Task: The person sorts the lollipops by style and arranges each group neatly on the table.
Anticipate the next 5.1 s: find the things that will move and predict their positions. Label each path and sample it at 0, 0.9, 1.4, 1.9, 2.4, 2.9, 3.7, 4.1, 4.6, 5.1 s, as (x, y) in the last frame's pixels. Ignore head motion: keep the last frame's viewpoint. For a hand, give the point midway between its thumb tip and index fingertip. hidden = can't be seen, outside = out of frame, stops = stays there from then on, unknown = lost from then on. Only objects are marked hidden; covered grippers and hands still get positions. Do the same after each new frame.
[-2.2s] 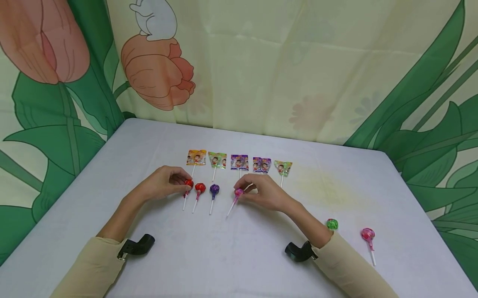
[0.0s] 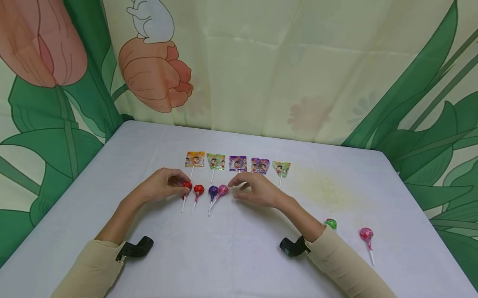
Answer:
right hand: (234, 192) (245, 202) (261, 206) (277, 208) (293, 210) (308, 212) (328, 220) (329, 223) (328, 224) (324, 219)

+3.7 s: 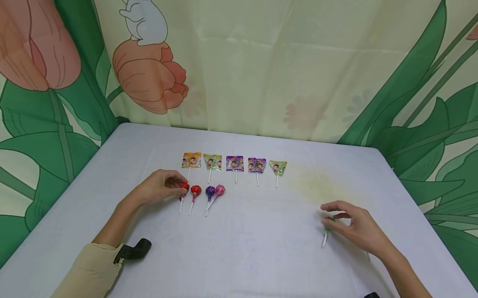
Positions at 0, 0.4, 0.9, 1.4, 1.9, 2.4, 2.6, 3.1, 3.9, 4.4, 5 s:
green round lollipop: (327, 229) (327, 228) (326, 229) (321, 223) (311, 215) (300, 206) (295, 204) (284, 199) (257, 195) (241, 196) (233, 196)
right hand: (325, 217) (326, 220) (324, 221) (320, 216) (311, 210) (300, 201) (295, 199) (284, 193) (256, 190) (240, 191) (230, 192)

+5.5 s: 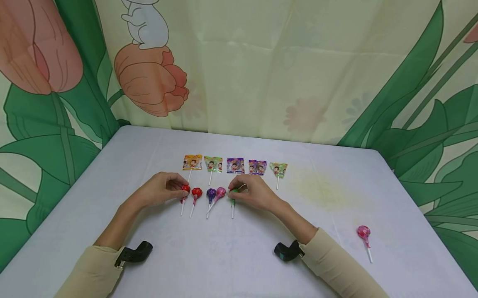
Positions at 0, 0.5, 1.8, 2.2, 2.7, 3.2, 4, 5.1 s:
right hand: (232, 194) (236, 192) (276, 198) (287, 201) (301, 203) (313, 205) (332, 213) (363, 227)

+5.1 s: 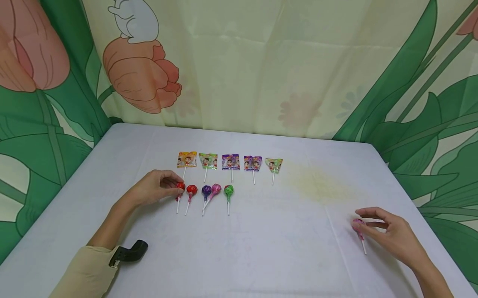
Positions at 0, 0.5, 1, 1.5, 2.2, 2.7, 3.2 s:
pink round lollipop: (360, 231) (360, 231) (353, 228) (338, 218) (316, 209) (300, 204) (283, 197)
right hand: (358, 220) (358, 225) (351, 221) (337, 211) (315, 203) (297, 197) (280, 192)

